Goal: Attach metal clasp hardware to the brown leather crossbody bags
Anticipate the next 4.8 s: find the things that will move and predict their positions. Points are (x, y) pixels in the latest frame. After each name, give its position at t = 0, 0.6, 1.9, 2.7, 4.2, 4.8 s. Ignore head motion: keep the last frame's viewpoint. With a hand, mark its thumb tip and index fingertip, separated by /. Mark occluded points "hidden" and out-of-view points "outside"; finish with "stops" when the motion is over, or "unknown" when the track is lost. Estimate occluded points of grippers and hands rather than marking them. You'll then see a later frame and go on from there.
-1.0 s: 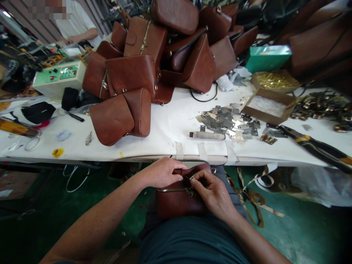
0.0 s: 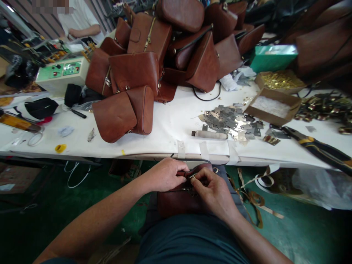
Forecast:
brown leather crossbody bag: (183, 195) (188, 194) (160, 179) (178, 169) (174, 176) (175, 178)
gold metal clasp: (193, 177) (191, 187) hidden hidden hidden hidden
left hand: (185, 178)/(189, 179) (189, 184)/(190, 183) (164, 195)/(168, 193) (190, 174)/(189, 173) (180, 177)/(189, 162) (180, 176)/(187, 163)
right hand: (192, 177)/(195, 184) (197, 185)/(195, 174) (172, 190)/(172, 194) (201, 166)/(195, 163) (243, 135)/(242, 133) (241, 133)/(242, 133)

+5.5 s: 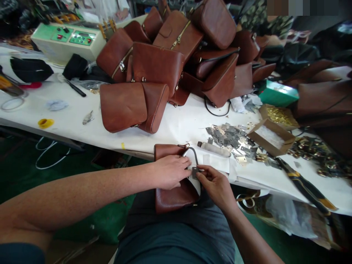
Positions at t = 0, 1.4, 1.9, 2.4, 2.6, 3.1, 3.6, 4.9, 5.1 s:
brown leather crossbody bag: (175, 185) (176, 184) (177, 184) (177, 185) (176, 185) (176, 185) (177, 184) (201, 189) (199, 189)
small metal backing plate: (195, 172) (194, 172) (194, 171) (192, 172) (191, 172) (191, 172) (194, 172) (190, 170) (187, 171)
tape-wrapped metal hand tool: (214, 149) (214, 149) (210, 158) (203, 163) (205, 166) (206, 170) (226, 178) (200, 155) (197, 156)
left hand: (181, 185)/(189, 173) (183, 181)/(191, 174) (183, 182)/(191, 174) (182, 180)/(192, 174) (182, 182)/(189, 175) (181, 178)/(187, 175) (181, 177)/(185, 173) (186, 181)/(189, 176) (182, 174)/(176, 172)
right hand: (196, 172)/(195, 168) (208, 151)/(209, 142) (218, 146)/(214, 146) (193, 155)/(197, 165) (198, 156)/(201, 167) (203, 161)/(203, 171) (211, 169)/(212, 179) (202, 165)/(203, 163) (200, 165)/(201, 163)

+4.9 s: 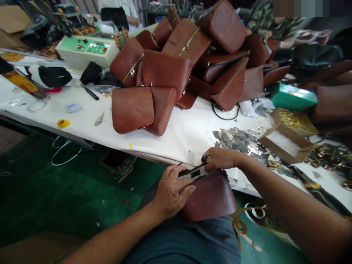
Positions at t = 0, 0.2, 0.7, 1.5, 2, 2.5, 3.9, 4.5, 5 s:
brown leather crossbody bag: (206, 194) (205, 194) (206, 196) (214, 200) (215, 204) (214, 205) (233, 216) (274, 216) (344, 212)
small metal backing plate: (195, 174) (193, 175) (193, 174) hidden hidden hidden hidden hidden outside
tape-wrapped metal hand tool: (207, 159) (203, 161) (228, 162) (218, 171) (215, 173) (214, 175) (212, 146) stops
left hand: (191, 185)/(194, 181) (187, 178)/(181, 175) (194, 179)/(191, 184) (200, 178)/(197, 186) (204, 182)/(199, 185) (203, 182)/(198, 185) (204, 193)/(211, 195) unknown
right hand: (208, 169)/(210, 168) (206, 170)/(208, 168) (222, 145)/(216, 159) (227, 156)/(224, 168) (221, 163)/(218, 170) (215, 165)/(215, 182) (252, 240)/(240, 216) (351, 255)/(311, 220) outside

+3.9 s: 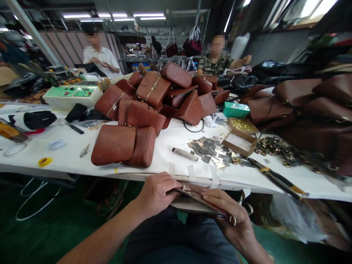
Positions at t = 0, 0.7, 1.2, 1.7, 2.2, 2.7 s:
brown leather crossbody bag: (198, 201) (225, 193) (251, 175) (204, 223) (210, 225) (200, 219)
small metal backing plate: hidden hidden (261, 146) (199, 203) (206, 205) (200, 200)
right hand: (211, 213)/(202, 199) (263, 201)/(247, 189) (297, 172)/(282, 163) (250, 217)/(237, 204) (254, 195)/(252, 199) (249, 195)/(248, 197)

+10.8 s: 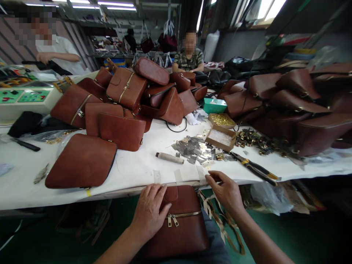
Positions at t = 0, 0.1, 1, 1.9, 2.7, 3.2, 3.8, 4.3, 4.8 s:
brown leather crossbody bag: (179, 222) (178, 223) (174, 228) (174, 228) (174, 228) (168, 223) (168, 228) (168, 231) (166, 232)
gold metal clasp: hidden hidden (186, 175) (174, 184) (172, 194) (175, 206) (174, 206) (174, 209) (175, 212)
left hand: (166, 202)/(168, 187) (167, 203)/(168, 187) (173, 182)/(174, 174) (171, 183)/(167, 179) (166, 197)/(164, 186) (164, 206)/(161, 192) (164, 209)/(166, 205) (166, 214)/(171, 207) (165, 215)/(173, 210)
right hand: (207, 176)/(208, 174) (215, 166)/(216, 163) (191, 173)/(188, 174) (181, 180)/(181, 178) (173, 197)/(175, 200) (176, 206)/(176, 211) (174, 208)/(175, 213) (174, 210)/(176, 217) (171, 214)/(177, 216)

